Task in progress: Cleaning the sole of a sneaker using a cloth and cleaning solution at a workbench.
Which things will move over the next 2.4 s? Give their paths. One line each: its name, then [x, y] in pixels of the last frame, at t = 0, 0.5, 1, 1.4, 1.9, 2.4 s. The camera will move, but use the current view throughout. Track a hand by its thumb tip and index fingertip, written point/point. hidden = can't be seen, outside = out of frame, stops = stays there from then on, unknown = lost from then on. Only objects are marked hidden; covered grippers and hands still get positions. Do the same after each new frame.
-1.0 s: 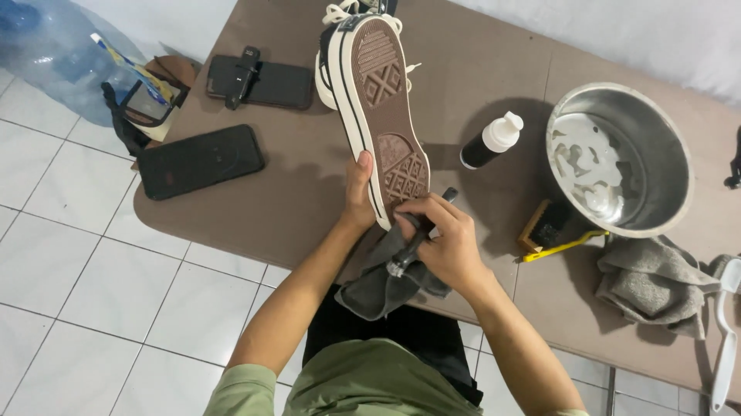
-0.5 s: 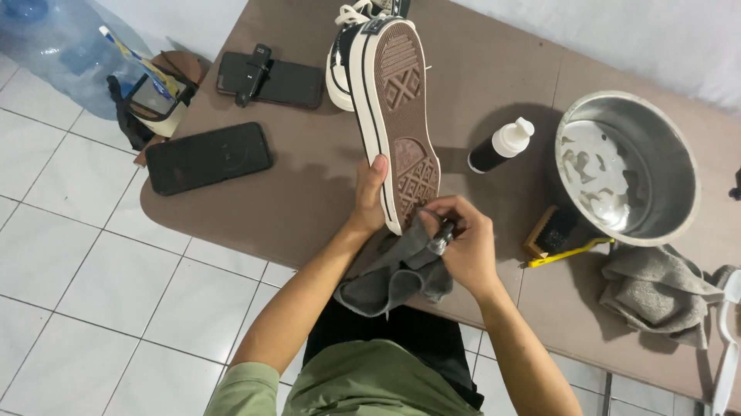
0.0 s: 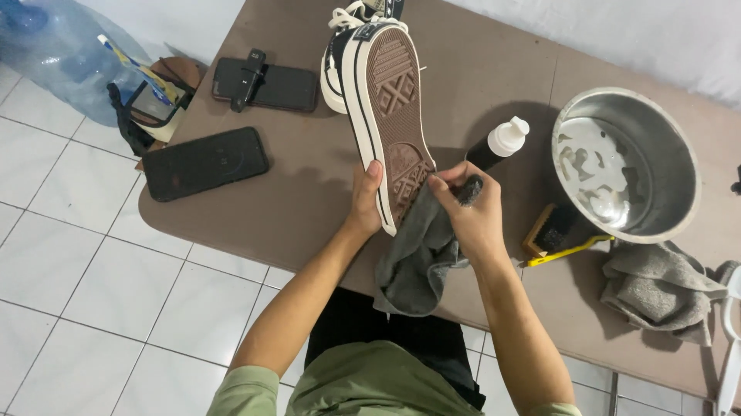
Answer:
dark gray cloth: [417, 257] [411, 260] [411, 265] [414, 265] stops
small black brush: [468, 192] [459, 211] [458, 214] [444, 210] [441, 219] [439, 231]
left hand: [377, 159]/[407, 142] [380, 170]/[407, 157] [379, 165]/[406, 150] [377, 172]/[401, 161] [380, 167]/[403, 151] [382, 165]/[409, 151]
right hand: [432, 178]/[440, 182] [421, 200]/[434, 201] [421, 203]/[428, 199] [417, 183]/[417, 176] [418, 188]/[415, 185] [419, 196]/[420, 193]

